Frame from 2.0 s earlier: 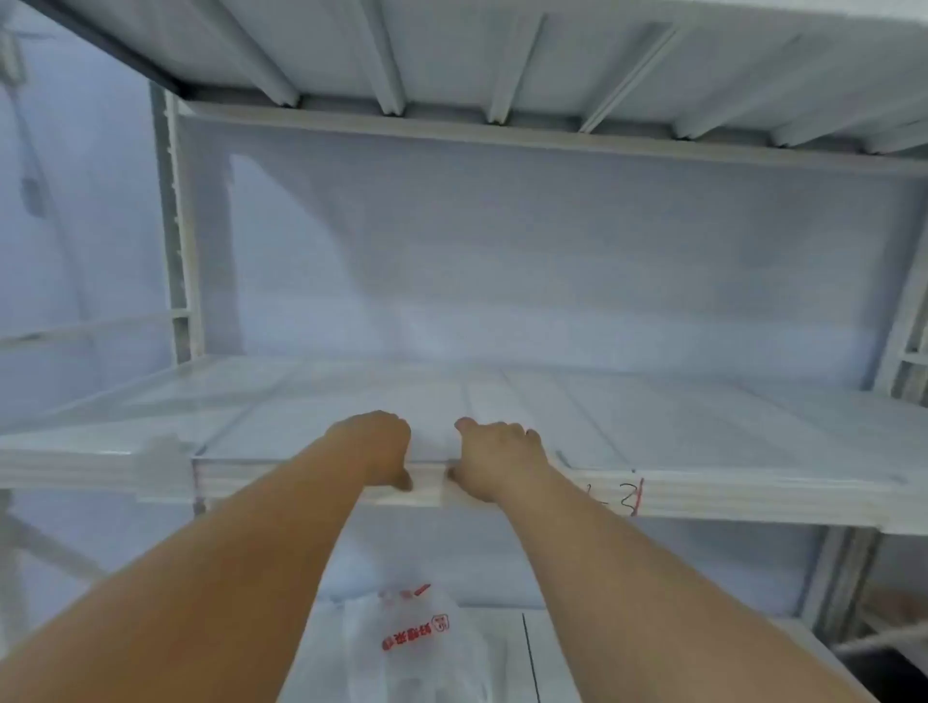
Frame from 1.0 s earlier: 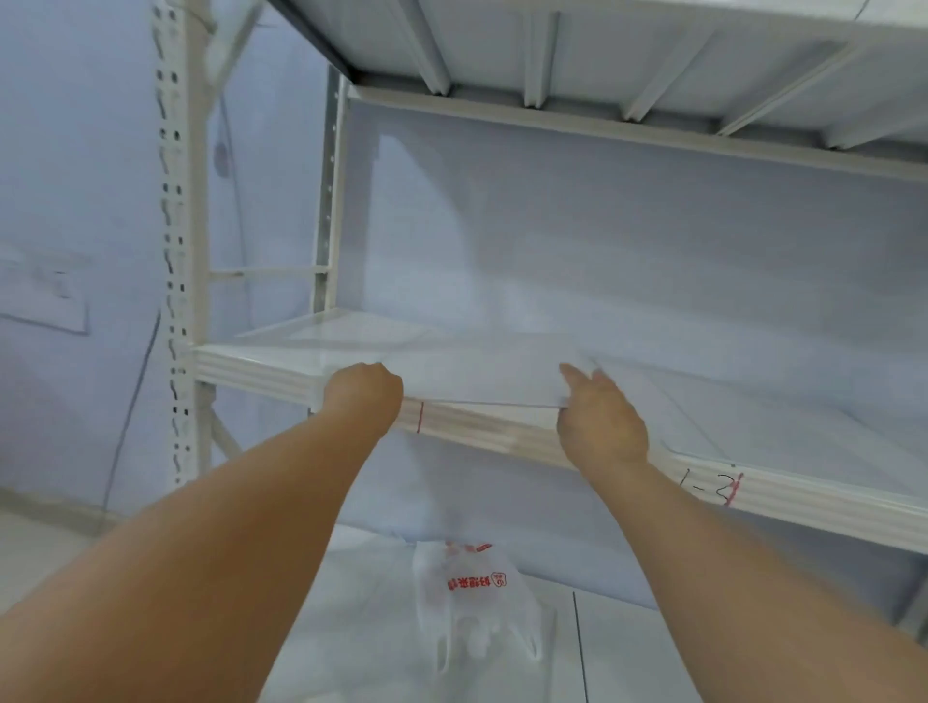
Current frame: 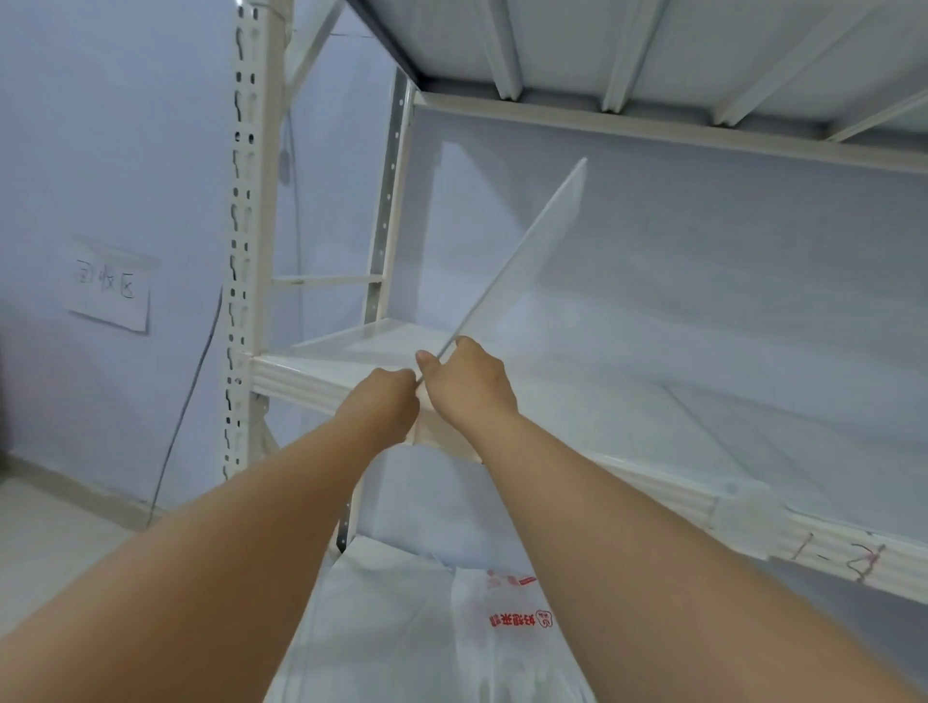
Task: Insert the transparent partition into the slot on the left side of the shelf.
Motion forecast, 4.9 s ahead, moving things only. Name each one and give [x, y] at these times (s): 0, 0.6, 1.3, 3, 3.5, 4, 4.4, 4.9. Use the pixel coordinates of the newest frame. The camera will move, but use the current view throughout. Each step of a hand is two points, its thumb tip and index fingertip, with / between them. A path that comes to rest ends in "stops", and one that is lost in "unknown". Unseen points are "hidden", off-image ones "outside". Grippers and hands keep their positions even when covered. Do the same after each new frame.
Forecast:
transparent plastic partition: [515, 283] [533, 298] [490, 270] hidden [418, 254] [440, 256] [451, 254] [455, 254]
left hand: [402, 391]/[399, 399] [411, 384]/[397, 361] [410, 383]/[395, 366] [412, 387]/[400, 375] [396, 282]/[396, 302] [395, 304]/[393, 325] [411, 333]/[408, 328] [409, 349]/[399, 367]
right hand: [428, 347]/[453, 347] [454, 355]/[456, 345] [438, 342]/[450, 312] unknown

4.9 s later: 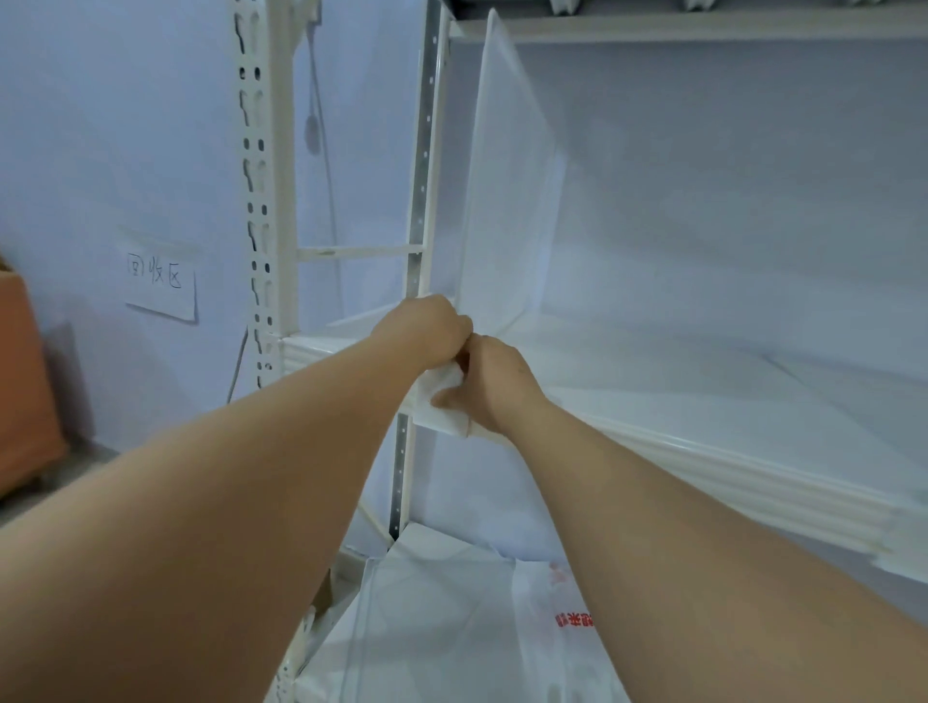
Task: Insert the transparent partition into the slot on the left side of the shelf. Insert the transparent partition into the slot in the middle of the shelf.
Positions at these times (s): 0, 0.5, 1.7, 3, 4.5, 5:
transparent plastic partition: [510, 196] [512, 201] [511, 196] [515, 200] [505, 220] [505, 220]
transparent plastic partition: [870, 403] [870, 403] [870, 403] [870, 403] outside outside
left hand: [458, 320]/[446, 343] [446, 345]/[438, 359] [443, 313]/[436, 330] [501, 357]/[511, 369] outside outside
right hand: [434, 395]/[452, 360] [429, 386]/[479, 293] [427, 388]/[470, 334] [580, 415]/[545, 397] outside outside

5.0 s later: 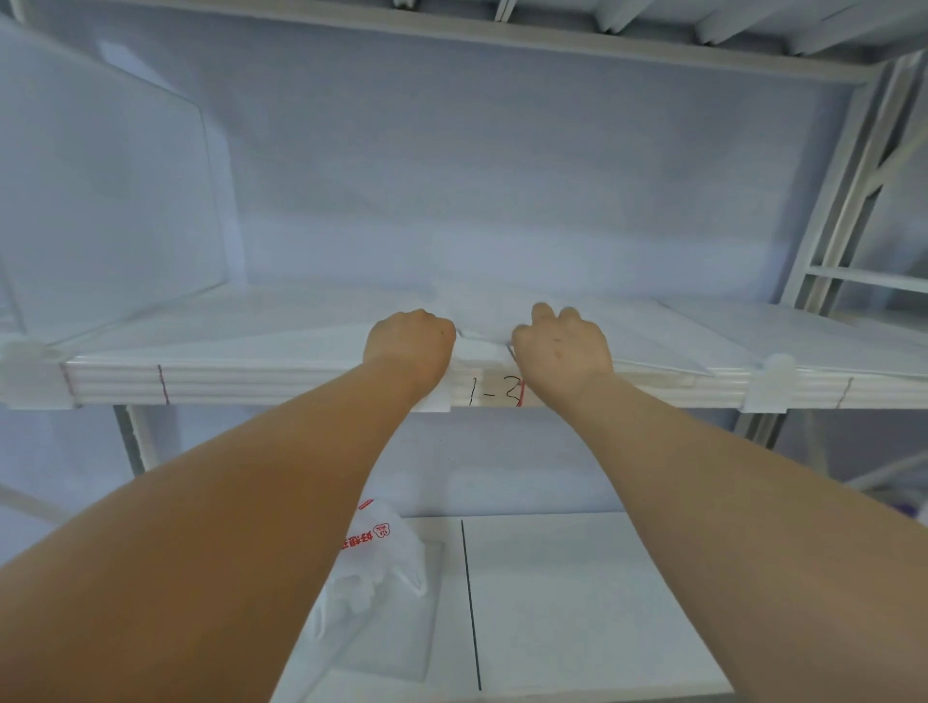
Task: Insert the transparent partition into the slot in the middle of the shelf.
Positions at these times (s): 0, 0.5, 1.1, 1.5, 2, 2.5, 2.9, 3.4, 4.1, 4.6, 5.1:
transparent plastic partition: [558, 322] [499, 263] [472, 228] [508, 189] [538, 192] [512, 165] [460, 156] [436, 160] [472, 176] [499, 205] [471, 206]
left hand: [409, 345]/[430, 340] [483, 242]/[496, 251] [417, 120]/[431, 168] [388, 324]/[418, 332] [409, 353]/[425, 343] [415, 362]/[421, 354] [406, 364]/[424, 353] [406, 365]/[423, 352] [399, 372]/[423, 327] [413, 356]/[427, 322] [412, 356]/[426, 324]
right hand: [549, 344]/[537, 344] [506, 268]/[498, 285] [536, 369]/[544, 372] [484, 339]/[474, 337] [444, 316]/[450, 312] [435, 305]/[439, 305] [431, 299]/[430, 285] [424, 301]/[421, 289] [446, 310]/[434, 315] [451, 321]/[440, 321] [450, 320]/[438, 324]

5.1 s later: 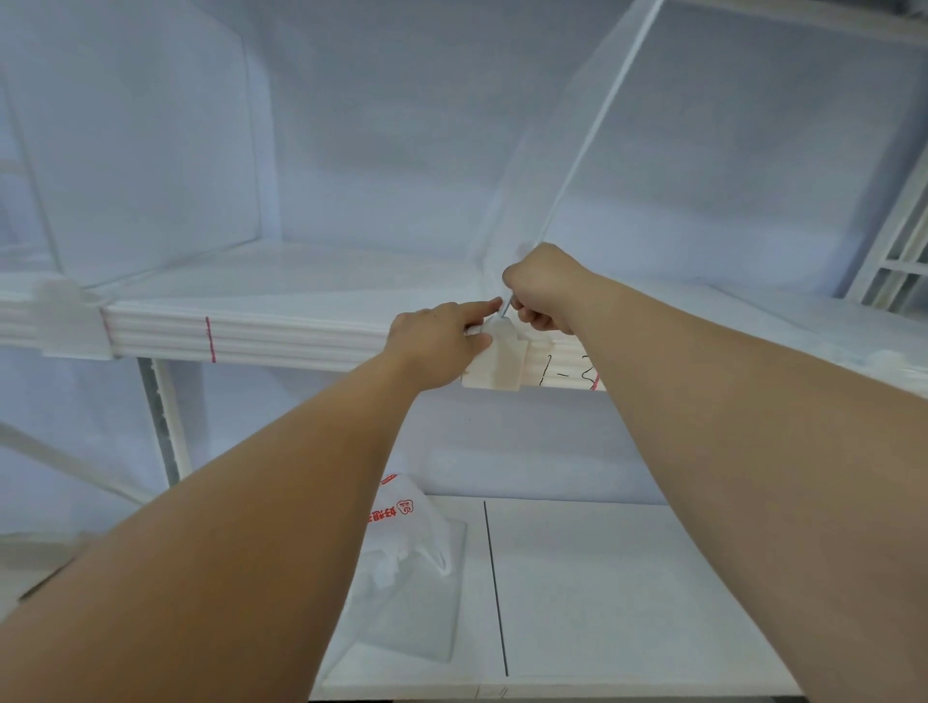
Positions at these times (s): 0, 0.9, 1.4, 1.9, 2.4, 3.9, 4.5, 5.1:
transparent plastic partition: [558, 159] [515, 153] [509, 157] [502, 153] [502, 150] [492, 152] [489, 148] [490, 155]
left hand: [482, 325]/[496, 292] [480, 324]/[492, 311] [481, 325]/[480, 307] [504, 328]/[491, 277] [500, 329]/[493, 306] [475, 299]/[498, 311] [497, 301]/[485, 308] [511, 339]/[492, 334]
right hand: [528, 289]/[519, 291] [506, 292]/[492, 268] [511, 302]/[498, 312] [524, 195]/[526, 195] [532, 217]/[527, 203] [519, 233]/[508, 237] [514, 265]/[500, 270] [501, 300]/[499, 298]

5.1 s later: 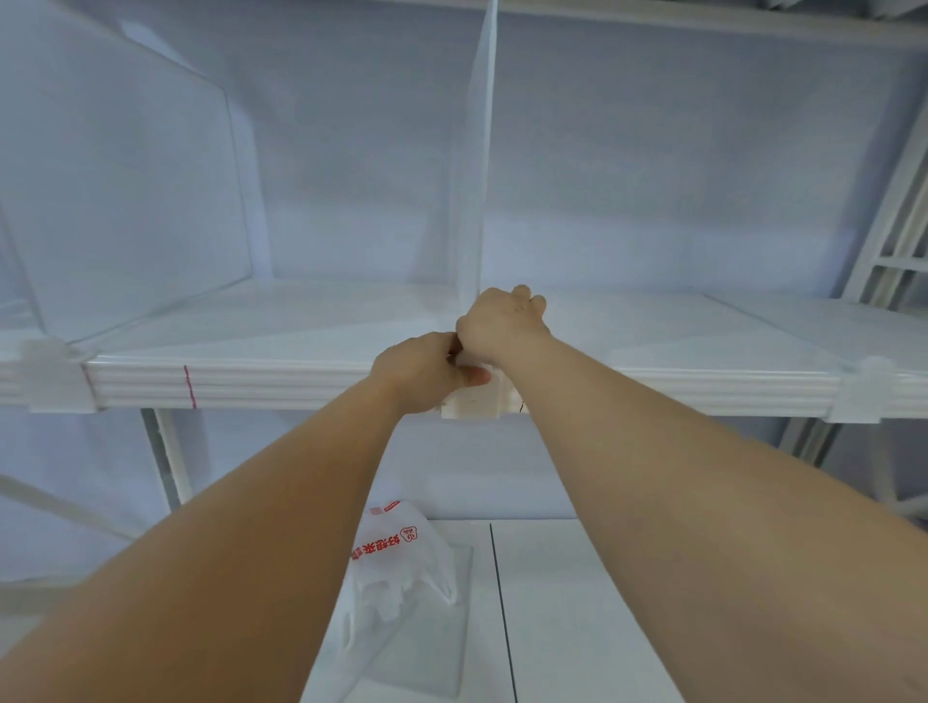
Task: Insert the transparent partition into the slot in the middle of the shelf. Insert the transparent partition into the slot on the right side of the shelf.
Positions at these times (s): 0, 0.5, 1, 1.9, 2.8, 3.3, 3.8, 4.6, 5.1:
transparent plastic partition: [471, 181] [475, 182] [470, 186] [453, 216] stops
transparent plastic partition: [834, 330] [834, 330] [834, 330] [834, 330] [834, 330] [862, 332] [850, 321] [802, 176] [789, 176]
left hand: [488, 368]/[471, 363] [483, 364]/[468, 363] [480, 366]/[459, 310] [761, 367]/[784, 353] [868, 381]/[850, 372] [859, 363]/[879, 368] [866, 284]/[890, 330] [859, 369]/[864, 354] [861, 369]/[873, 355]
right hand: [475, 329]/[475, 327] [485, 329]/[484, 330] [470, 332]/[471, 333] [795, 351]/[758, 353] outside/[924, 349] outside [865, 309]/[848, 314] outside [926, 275]/[904, 247]

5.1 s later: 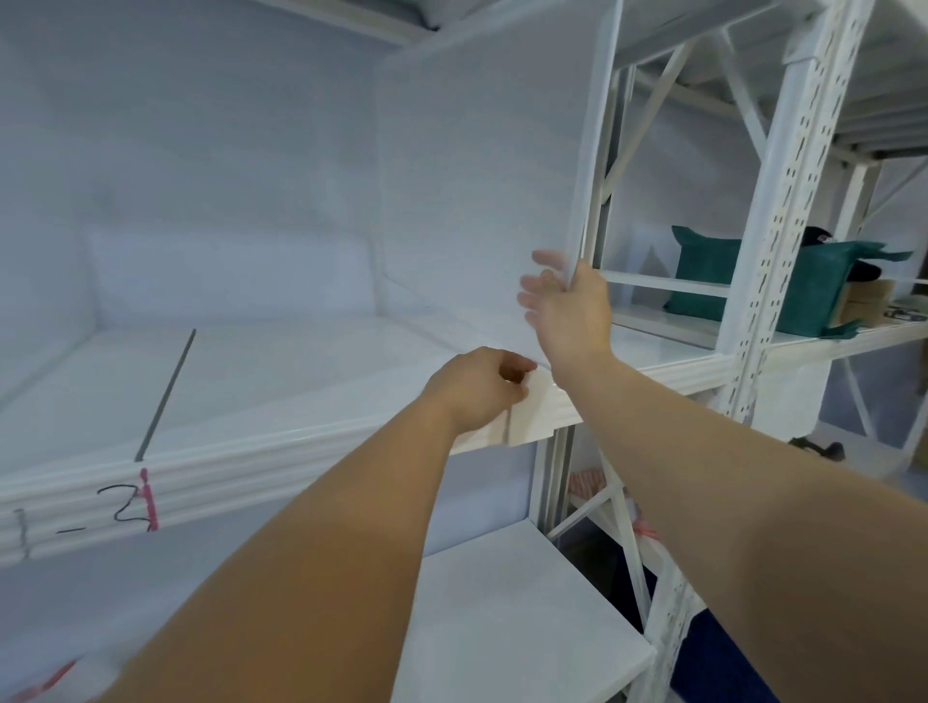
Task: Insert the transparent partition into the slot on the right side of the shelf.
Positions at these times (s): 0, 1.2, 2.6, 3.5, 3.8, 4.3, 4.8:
transparent plastic partition: [486, 196] [495, 232] [504, 232] [489, 218] [480, 217] [513, 231] [509, 233]
left hand: [522, 386]/[535, 368] [529, 381]/[510, 333] [528, 380]/[520, 339] [530, 382]/[525, 316] [529, 380]/[517, 311] [530, 376]/[530, 343] [536, 377]/[521, 326]
right hand: [553, 285]/[531, 258] [532, 304]/[517, 280] [547, 318]/[552, 331] [540, 326]/[536, 325] [536, 330]/[536, 332] [548, 344]/[538, 346] [546, 345]/[539, 350]

